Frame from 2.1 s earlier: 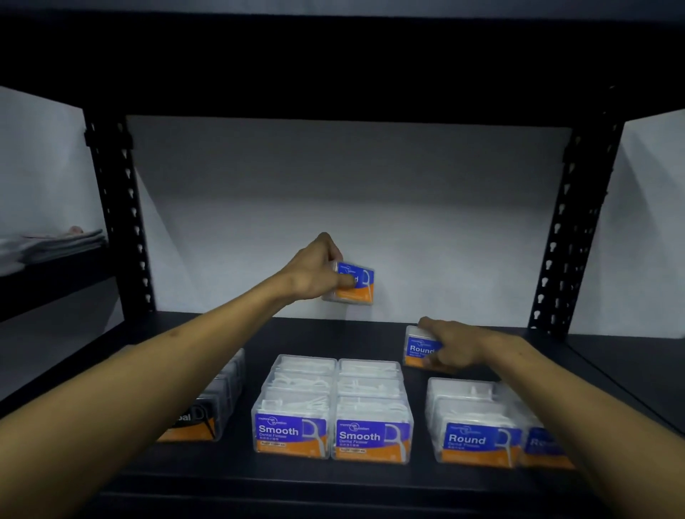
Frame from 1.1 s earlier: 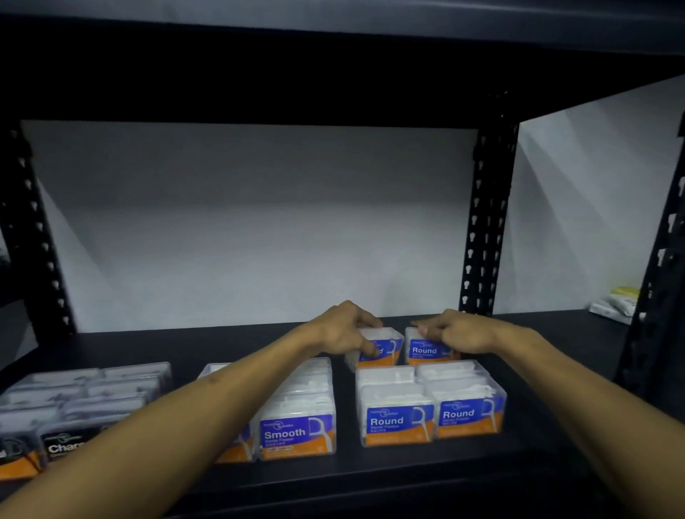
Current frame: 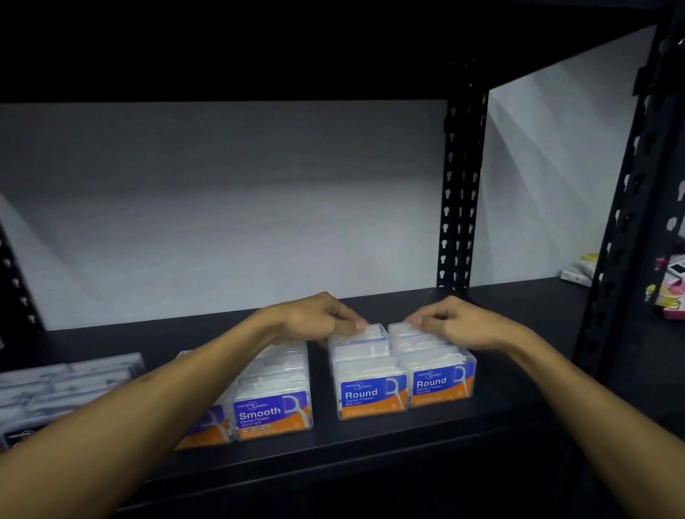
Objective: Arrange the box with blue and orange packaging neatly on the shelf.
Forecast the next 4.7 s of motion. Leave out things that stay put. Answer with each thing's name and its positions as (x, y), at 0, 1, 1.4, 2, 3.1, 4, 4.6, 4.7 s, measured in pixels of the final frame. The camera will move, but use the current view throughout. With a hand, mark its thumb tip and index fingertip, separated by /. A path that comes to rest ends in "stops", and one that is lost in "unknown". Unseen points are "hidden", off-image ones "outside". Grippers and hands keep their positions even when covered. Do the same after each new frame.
blue and orange Round flosser box: (359, 342) hidden hidden hidden hidden (379, 335) (385, 342) (385, 341)
blue and orange Round flosser box: (415, 334) hidden hidden hidden (418, 337) (441, 335) stops
bunch of blue and orange Round boxes: (404, 377) (405, 371) (405, 372) (405, 373) (405, 373) (426, 373) (428, 380) (429, 380)
left hand: (365, 324)/(372, 327) (411, 348)/(381, 333) (433, 383)/(380, 334) (446, 370)/(390, 306) (391, 348)/(357, 307) (370, 341)/(348, 317) (366, 348)/(364, 328) (365, 345)/(362, 327)
right hand: (415, 321)/(401, 327) (414, 328)/(406, 320) (413, 330)/(407, 320) (452, 307)/(447, 297) (478, 309)/(468, 315) (468, 307)/(451, 338) (474, 310)/(460, 334) (473, 310)/(456, 335)

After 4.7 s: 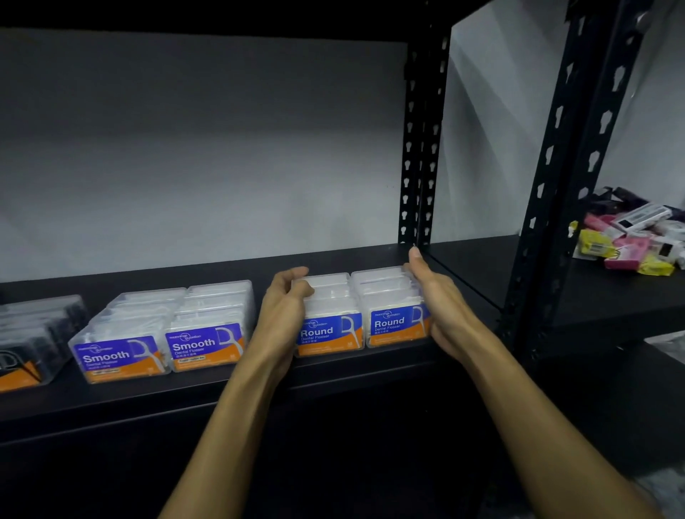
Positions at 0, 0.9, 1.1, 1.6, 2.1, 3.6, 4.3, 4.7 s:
left hand: (307, 285)/(306, 270) (309, 283)/(304, 272) (309, 284)/(302, 271) (308, 284)/(302, 270) (308, 283)/(303, 272) (370, 334)/(352, 264) (371, 336)/(353, 270) (265, 237)/(259, 213)
right hand: (410, 249)/(393, 274) (417, 249)/(397, 280) (420, 248)/(397, 282) (422, 245)/(396, 284) (424, 247)/(400, 285) (393, 336)/(376, 251) (387, 345)/(368, 263) (339, 260)/(362, 215)

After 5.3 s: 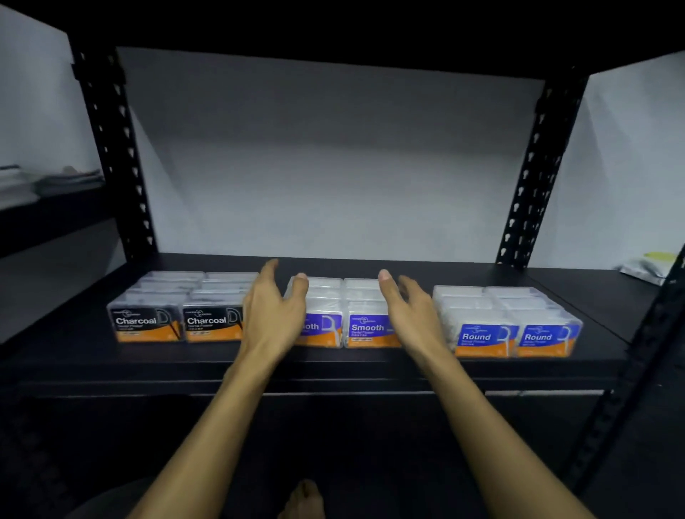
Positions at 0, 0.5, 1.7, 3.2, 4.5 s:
bunch of black and orange Charcoal boxes: (187, 307) (187, 307) (187, 307) (187, 307) (207, 307)
left hand: (302, 272)/(275, 256) (307, 288)/(309, 286) (317, 281)/(278, 261) (340, 346)/(328, 265) (142, 263)/(144, 269)
right hand: (381, 271)/(398, 273) (381, 275)/(382, 281) (377, 271)/(400, 256) (351, 323)/(356, 261) (210, 266)/(266, 260)

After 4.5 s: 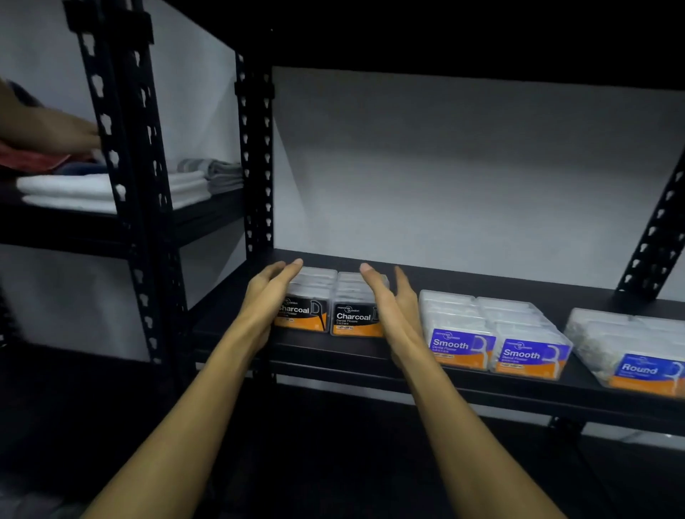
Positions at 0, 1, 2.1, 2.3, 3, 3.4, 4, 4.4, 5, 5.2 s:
left hand: (304, 258)/(290, 263) (302, 272)/(292, 268) (297, 278)/(290, 270) (297, 280)/(290, 272) (300, 247)/(284, 245) (325, 321)/(321, 264) (326, 330)/(321, 271) (326, 331)/(321, 271) (355, 306)/(346, 246) (402, 320)/(387, 260)
right hand: (364, 266)/(399, 265) (356, 282)/(387, 270) (356, 287)/(382, 278) (353, 289)/(378, 282) (348, 278)/(384, 247) (350, 337)/(354, 277) (346, 339)/(350, 279) (344, 342)/(351, 291) (368, 290)/(379, 239) (435, 291)/(437, 258)

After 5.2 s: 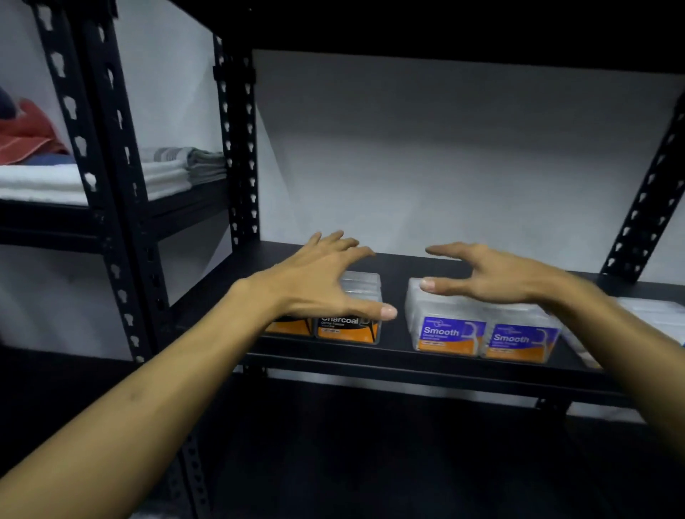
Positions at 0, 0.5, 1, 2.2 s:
bunch of blue and orange Round boxes: (642, 326) (642, 326) (642, 326) (648, 339)
left hand: (390, 308)/(374, 249) (480, 341)/(458, 268) (484, 341)/(464, 271) (656, 365)/(622, 278)
right hand: (422, 278)/(424, 245) (504, 343)/(486, 274) (502, 340)/(484, 275) (666, 307)/(648, 294)

